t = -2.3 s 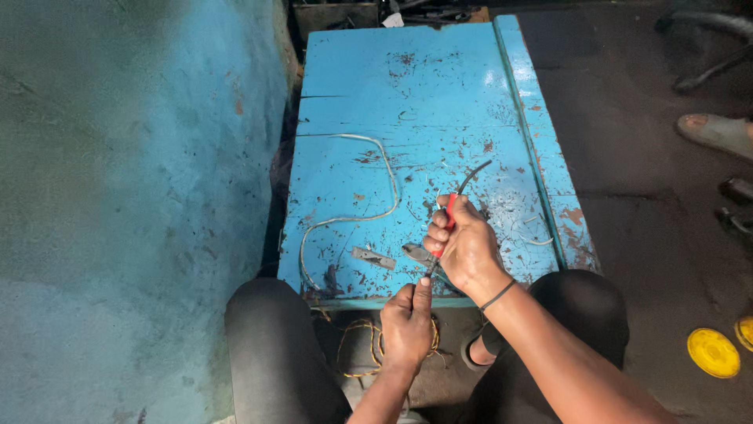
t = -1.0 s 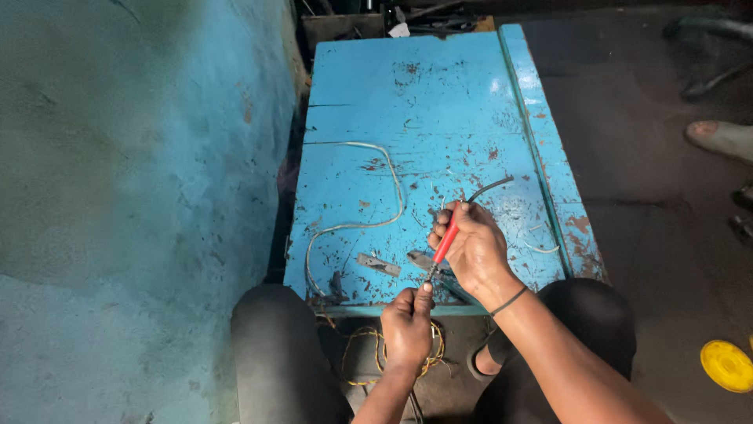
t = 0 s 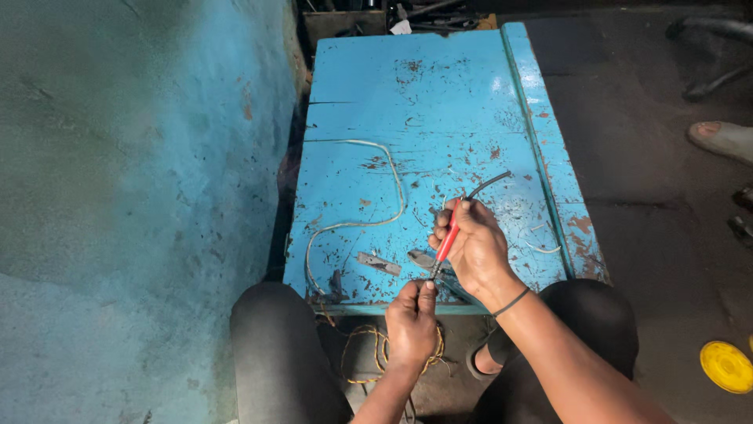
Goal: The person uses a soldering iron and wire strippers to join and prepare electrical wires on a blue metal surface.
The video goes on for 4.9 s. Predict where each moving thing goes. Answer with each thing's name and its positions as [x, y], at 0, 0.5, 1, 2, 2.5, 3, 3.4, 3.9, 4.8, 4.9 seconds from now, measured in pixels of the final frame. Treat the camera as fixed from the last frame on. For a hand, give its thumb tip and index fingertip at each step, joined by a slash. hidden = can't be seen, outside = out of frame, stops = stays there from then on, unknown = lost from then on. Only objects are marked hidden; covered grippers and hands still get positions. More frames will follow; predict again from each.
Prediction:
red plastic soldering iron handle: [451, 233] [435, 235] [449, 223] [454, 221] [433, 233] [435, 233] [435, 234] [435, 235] [443, 234] [444, 233]
black power cable: [434, 272] [417, 275] [427, 270] [430, 275] [417, 283] [411, 281] [412, 283] [412, 282] [419, 285] [421, 284]
left hand: [430, 283]/[432, 292] [412, 289]/[420, 298] [421, 287]/[424, 298] [425, 294]/[426, 301] [412, 302]/[414, 311] [405, 298]/[400, 310] [402, 300]/[406, 313] [405, 303]/[398, 314] [413, 308]/[408, 314] [414, 309]/[408, 315]
right hand: [464, 200]/[452, 208] [451, 211]/[432, 214] [452, 209]/[438, 218] [458, 205]/[444, 214] [432, 225]/[421, 230] [437, 225]/[425, 230] [437, 226]/[427, 230] [438, 226]/[429, 229] [443, 223]/[437, 223] [445, 221]/[439, 222]

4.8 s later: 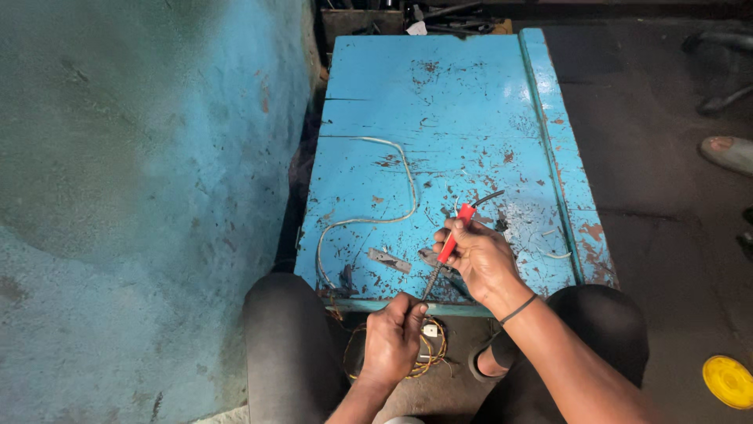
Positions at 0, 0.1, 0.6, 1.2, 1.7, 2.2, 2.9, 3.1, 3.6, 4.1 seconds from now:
red plastic soldering iron handle: [455, 233] [457, 233] [451, 235] [450, 233] [410, 282] [400, 284] [396, 293] [380, 289] [381, 289] [373, 293]
black power cable: [431, 283] [432, 282] [427, 288] [427, 280] [417, 332] [405, 336] [407, 342] [381, 340] [364, 335] [347, 335]
metal soldering iron heating element: [505, 233] [505, 233] [505, 233] [505, 233] [505, 233] [505, 233] [505, 233] [505, 233] [460, 235] [420, 237]
left hand: [424, 305]/[418, 312] [425, 306]/[418, 312] [417, 312]/[414, 317] [421, 300]/[415, 315] [399, 248]/[410, 247] [387, 245]/[398, 241] [378, 246]/[387, 246] [378, 246]/[385, 249] [391, 250]/[402, 252] [385, 259]/[395, 257]
right hand: [457, 223]/[450, 222] [459, 221]/[452, 222] [452, 225]/[441, 226] [450, 223]/[440, 228] [404, 277]/[396, 281] [396, 281]/[387, 290] [390, 292]/[385, 299] [431, 276]/[438, 280] [519, 237]/[522, 231] [471, 239]/[459, 227]

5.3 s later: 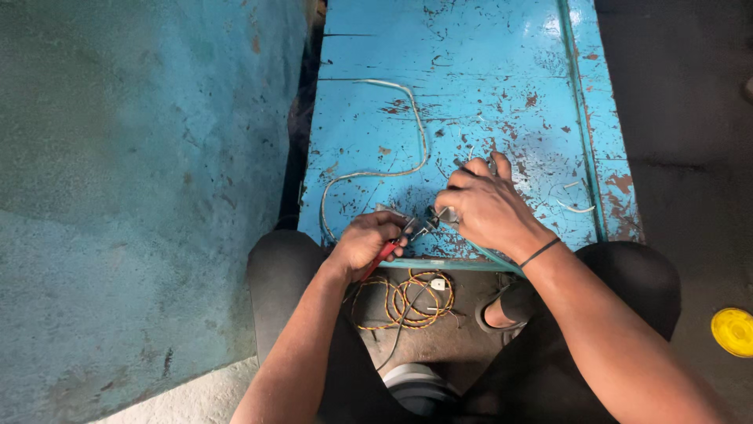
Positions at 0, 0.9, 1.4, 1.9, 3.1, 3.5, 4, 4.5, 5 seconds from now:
red plastic soldering iron handle: [380, 256] [379, 257] [379, 250] [379, 251] [392, 243] [417, 210] [444, 185] [483, 171] [491, 175]
black power cable: [354, 291] [352, 292] [354, 292] [356, 294] [361, 287] [381, 256] [418, 214] [453, 213] [475, 222]
metal soldering iron heating element: [440, 214] [436, 212] [445, 199] [441, 191] [440, 189] [474, 161] [494, 164] [512, 164] [519, 165]
left hand: [399, 234]/[410, 226] [399, 232]/[410, 227] [391, 220]/[401, 217] [392, 219]/[399, 216] [399, 217]/[408, 222] [404, 220]/[410, 224] [409, 226]/[407, 231] [441, 231]/[433, 242] [466, 242]/[468, 259]
right hand: [458, 216]/[442, 215] [456, 211]/[439, 207] [462, 195]/[449, 190] [459, 189]/[454, 185] [416, 206]/[416, 204] [452, 169]/[452, 174] [463, 168]/[463, 171] [490, 156]/[475, 166] [495, 155]/[482, 171]

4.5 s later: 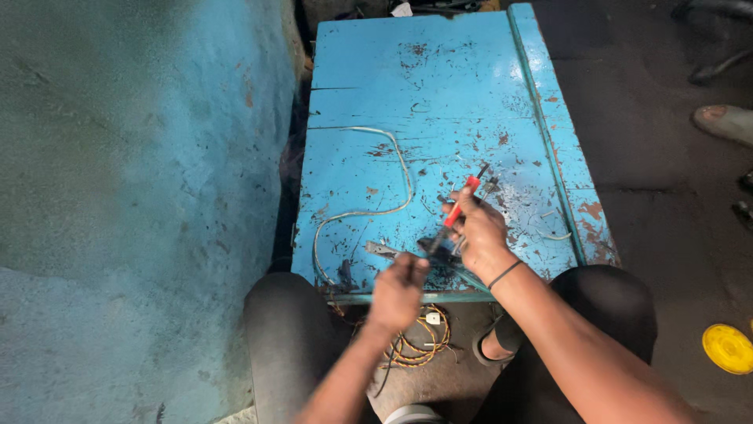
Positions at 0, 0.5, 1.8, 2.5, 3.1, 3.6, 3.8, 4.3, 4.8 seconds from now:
red plastic soldering iron handle: [460, 203] [467, 206] [428, 209] [396, 232] [393, 229] [398, 246] [397, 246] [389, 251] [381, 257]
black power cable: [435, 244] [456, 250] [409, 261] [388, 273] [367, 265] [369, 282] [368, 280] [366, 282] [397, 233]
metal soldering iron heating element: [485, 196] [491, 196] [445, 206] [437, 192] [472, 208] [478, 218] hidden hidden hidden
left hand: [425, 262]/[419, 273] [448, 271]/[452, 287] [403, 286]/[407, 296] [390, 284]/[397, 286] [364, 275]/[371, 268] [367, 279]/[377, 280] [366, 278]/[377, 279] [378, 282]/[377, 269] [381, 272]/[381, 276]
right hand: [465, 189]/[453, 198] [470, 188]/[459, 203] [429, 203]/[419, 213] [435, 199]/[430, 212] [476, 227]/[476, 210] [487, 227]/[493, 221] [459, 218]/[466, 202] [397, 245]/[391, 245] [399, 229]/[391, 235]

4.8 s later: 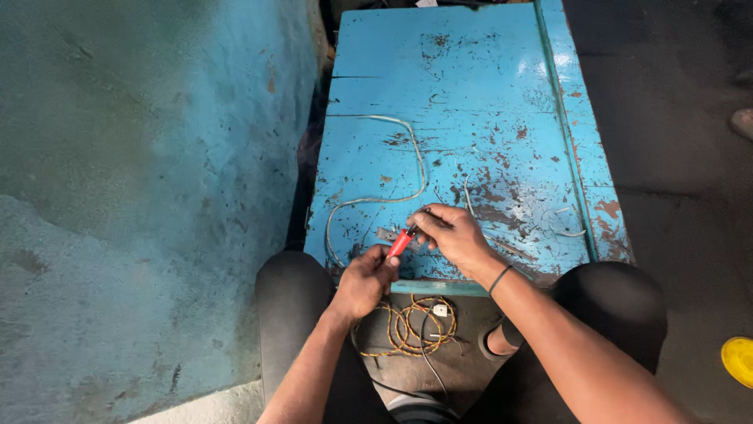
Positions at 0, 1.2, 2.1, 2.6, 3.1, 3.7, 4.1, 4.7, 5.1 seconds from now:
red plastic soldering iron handle: [398, 246] [404, 242] [412, 242] [412, 257] [410, 259] [408, 262] [388, 241] [362, 226] [357, 225]
black power cable: [415, 224] [426, 222] [429, 219] [433, 220] [432, 220] [423, 231] [378, 325] [371, 290] [372, 291]
left hand: [397, 261]/[397, 266] [399, 258]/[394, 256] [406, 259]/[405, 269] [401, 271]/[411, 284] [399, 273]/[409, 285] [397, 273]/[405, 285] [382, 249]/[394, 255] [379, 204]/[370, 223] [372, 205]/[361, 225]
right hand: [418, 219]/[409, 226] [424, 208]/[420, 219] [432, 205]/[427, 216] [450, 187]/[443, 196] [444, 196]/[437, 203] [422, 221]/[422, 228] [417, 215]/[410, 220] [377, 322]/[382, 331] [383, 332]/[389, 337]

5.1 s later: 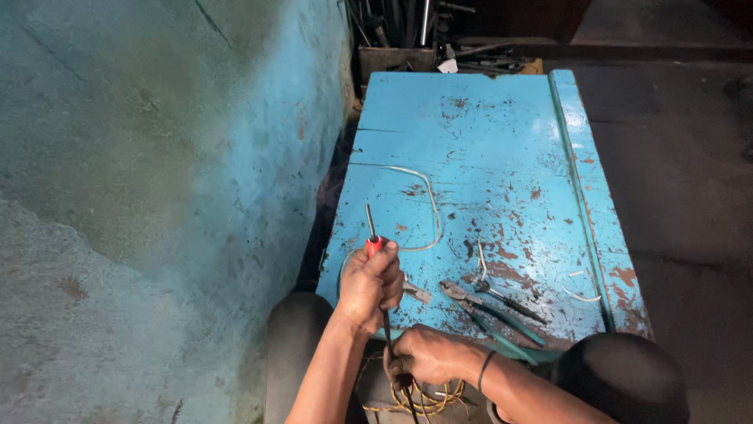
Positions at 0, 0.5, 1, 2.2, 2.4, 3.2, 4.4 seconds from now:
red plastic soldering iron handle: [376, 264] [353, 264] [381, 287] [380, 308] [367, 278] [454, 329] [427, 384]
black power cable: [387, 330] [395, 315] [414, 351] [413, 368] [400, 353] [484, 319] [520, 376]
left hand: [391, 246]/[380, 265] [316, 224]/[346, 266] [342, 250]/[371, 285] [351, 269]/[370, 300] [336, 243]/[371, 279] [464, 338]/[456, 349] [430, 396]/[435, 381]
right hand: [395, 373]/[401, 379] [409, 328]/[396, 351] [429, 367]/[432, 413] [427, 393]/outside [429, 387]/[424, 389] [481, 311]/[487, 313] [648, 340]/[644, 333]

